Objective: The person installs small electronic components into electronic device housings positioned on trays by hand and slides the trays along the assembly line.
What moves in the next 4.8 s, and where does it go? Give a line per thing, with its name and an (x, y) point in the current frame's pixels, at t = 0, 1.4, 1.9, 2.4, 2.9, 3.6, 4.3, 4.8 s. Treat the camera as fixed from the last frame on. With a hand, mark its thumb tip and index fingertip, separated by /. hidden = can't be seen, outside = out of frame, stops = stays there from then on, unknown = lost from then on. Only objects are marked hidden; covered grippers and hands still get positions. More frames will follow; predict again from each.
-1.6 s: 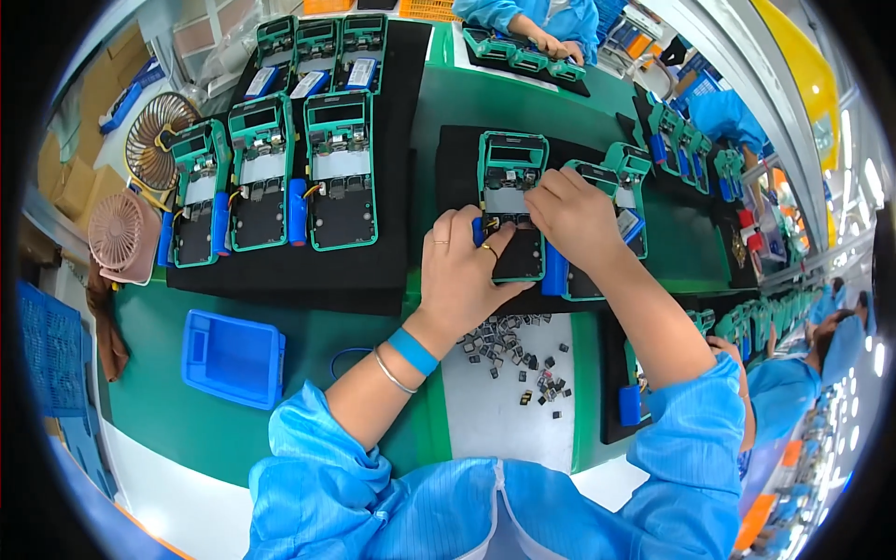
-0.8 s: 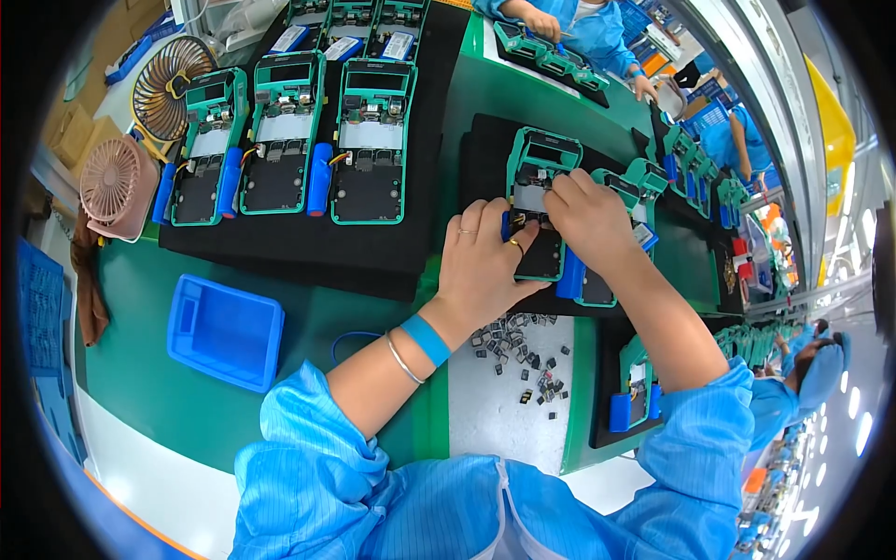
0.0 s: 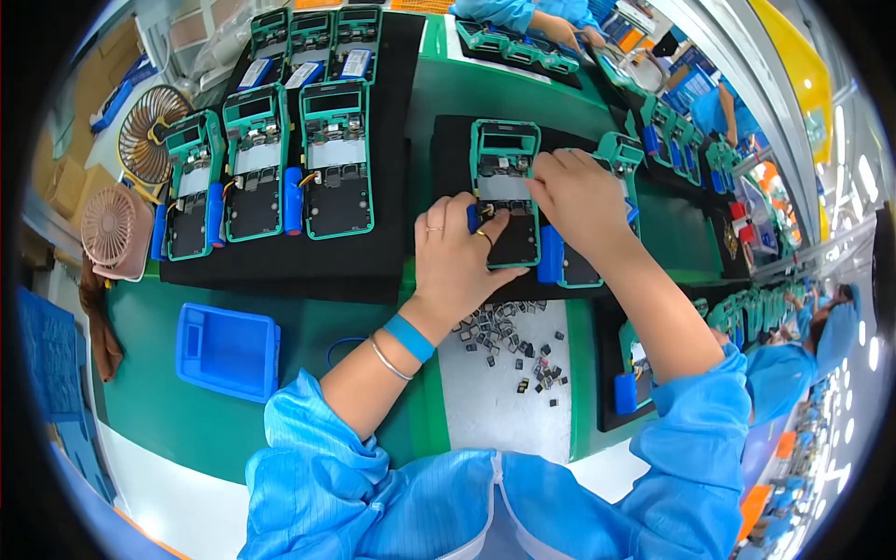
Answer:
left hand: (513, 268)/(503, 215) (562, 260)/(583, 224) (564, 269)/(582, 229) (569, 269)/(586, 227) (567, 272)/(585, 230) (567, 263)/(580, 226) (570, 257)/(585, 221) (608, 261)/(637, 228)
right hand: (539, 186)/(546, 181) (564, 373)/(567, 367) (597, 216)/(600, 211) (587, 202)/(593, 203) (586, 207)/(591, 205) (562, 308)/(570, 304) (535, 371)/(540, 368) (609, 319)/(608, 312)

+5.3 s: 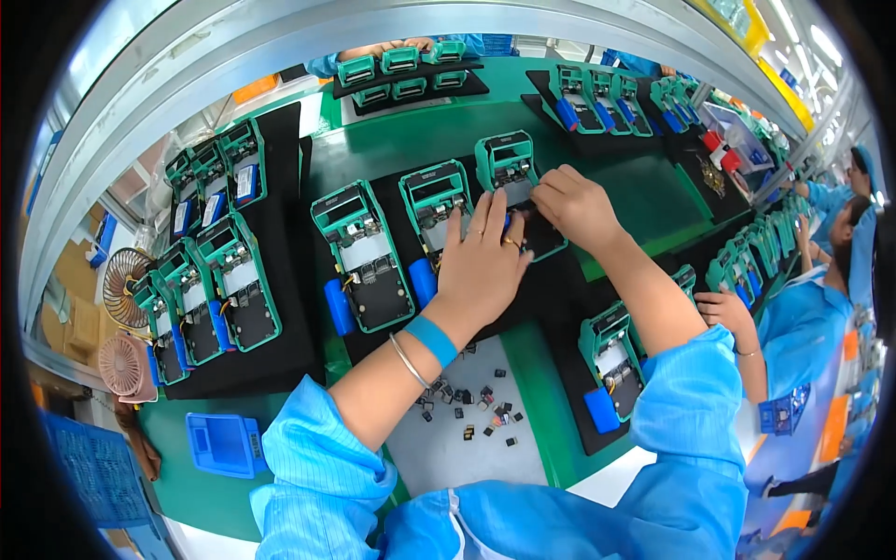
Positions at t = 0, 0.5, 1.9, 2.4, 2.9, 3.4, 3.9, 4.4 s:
empty blue plastic bin: (225, 445) (225, 445) (225, 445) (225, 445) (251, 487) (722, 151) (740, 187) (740, 187)
blue battery pack with white label: (513, 229) (505, 227) (516, 229) (553, 216) stops
left hand: (524, 253)/(517, 207) (524, 273)/(523, 218) (534, 270)/(530, 216) (483, 258)/(510, 224) (552, 448)/(548, 393) (612, 432)/(621, 372) (649, 303)/(652, 247) (631, 269)/(623, 217)
right hand: (543, 204)/(546, 200) (537, 200)/(537, 196) (563, 199)/(531, 186) (450, 351)/(418, 346) (332, 502)/(321, 495) (705, 183)/(709, 173) (638, 179)/(636, 174) (606, 191)/(598, 174)

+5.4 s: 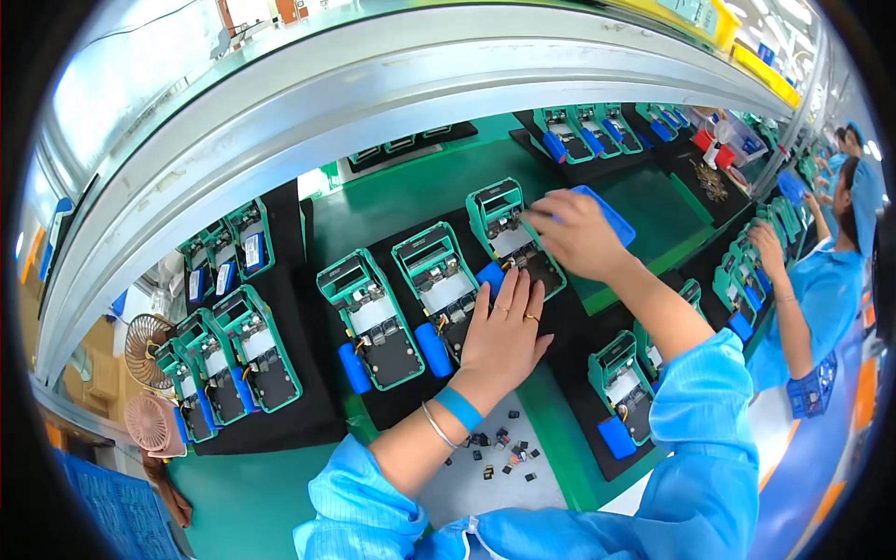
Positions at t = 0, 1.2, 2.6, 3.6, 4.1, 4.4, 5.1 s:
blue plastic bin with small parts: (603, 217) (498, 147) hidden hidden hidden hidden hidden
black tray with three green housings: (448, 301) (448, 301) (469, 298) (471, 304) (477, 300) (517, 286) (574, 267)
black tray with three green housings: (658, 367) (658, 367) (658, 367) (705, 347) (578, 400) stops
left hand: (546, 336)/(539, 284) (563, 333)/(552, 282) (357, 388)/(359, 370) (376, 391)/(368, 355) (385, 395)/(376, 363) (419, 356)/(414, 324) (507, 314)/(504, 294)
right hand: (547, 238)/(528, 218) (542, 226)/(545, 224) (576, 286)/(577, 285) (645, 414)/(636, 400) (584, 254)/(583, 257) (636, 246)/(638, 247) (661, 256)/(663, 255)

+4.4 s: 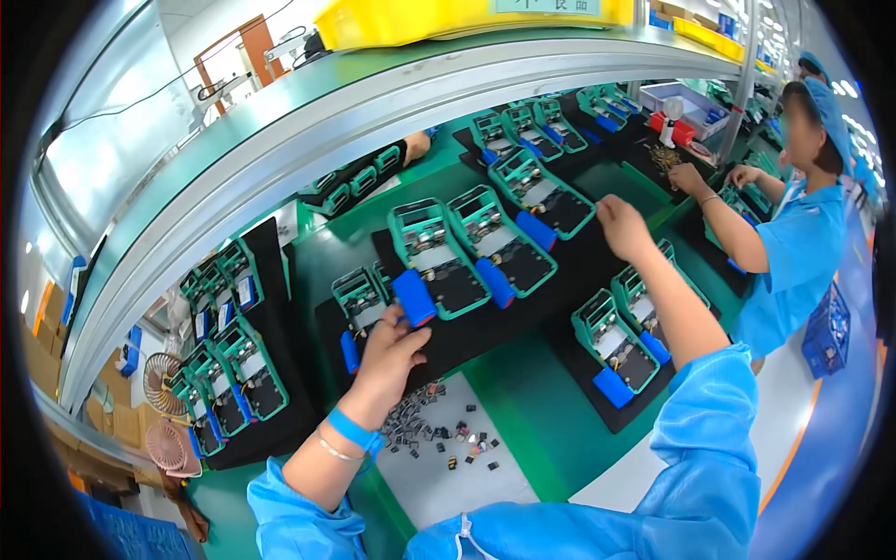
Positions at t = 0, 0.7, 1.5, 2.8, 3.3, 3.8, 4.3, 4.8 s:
black tray with three green housings: (501, 255) (554, 246) (590, 224) (544, 232) stops
left hand: (426, 329)/(417, 305) (501, 296)/(494, 282) (349, 345)/(342, 322) (381, 354)/(371, 326) (381, 370)/(368, 344) (388, 368)/(373, 344) stops
right hand: (596, 204)/(600, 207) (628, 220)/(630, 220) (625, 216)/(630, 200) (441, 439)/(437, 434) (364, 333)/(362, 331) (372, 319)/(369, 317) stops

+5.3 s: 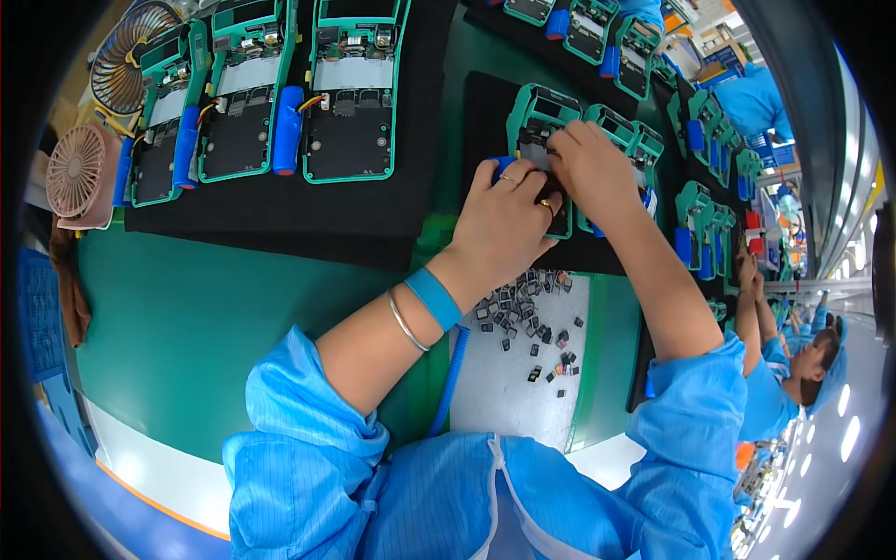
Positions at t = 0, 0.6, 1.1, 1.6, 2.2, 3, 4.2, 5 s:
blue battery pack: (603, 207) (603, 207) (603, 207) hidden hidden hidden (522, 199) (550, 212)
left hand: (545, 241)/(554, 200) (545, 234)/(555, 196) (526, 232)/(540, 192) (607, 238)/(613, 207) (577, 250)/(594, 217) (582, 244)/(594, 216) (583, 225)/(597, 196) (586, 236)/(597, 201)
right hand: (564, 160)/(562, 151) (528, 342)/(528, 334) (519, 352)/(525, 343) (509, 364)/(517, 360) (610, 196)/(615, 194) (612, 183)/(611, 176) (557, 336)/(557, 324) (568, 320)/(570, 326)

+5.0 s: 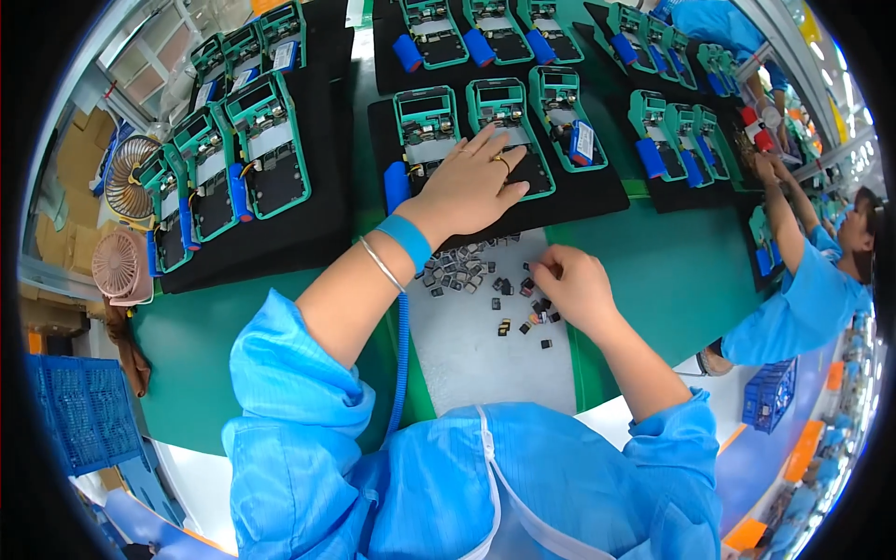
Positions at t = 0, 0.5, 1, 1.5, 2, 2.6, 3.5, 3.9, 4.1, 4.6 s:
black tray with three green housings: (501, 154) (501, 154) (501, 154) (501, 154) (501, 154) (501, 154) (506, 165) (539, 179) (609, 227) (677, 292)
blue battery pack with white label: (581, 143) (573, 129) hidden hidden hidden (548, 167) (541, 180) stops
left hand: (519, 185)/(521, 150) (590, 175)/(605, 144) (561, 129)/(556, 102) (567, 184)/(550, 154) (590, 204)/(576, 166) (594, 208)/(579, 165) (417, 196)/(383, 179) (411, 204)/(423, 184) (493, 253)/(490, 218) (649, 339)/(637, 312)
right hand: (535, 270)/(543, 277) (535, 284)/(537, 279) (595, 201)/(595, 192) (602, 162)/(601, 157) (605, 147)/(607, 142) (596, 153)/(592, 145) (607, 150)/(607, 156) (641, 167)/(638, 170) (699, 232)/(692, 234) (739, 296)/(735, 295)

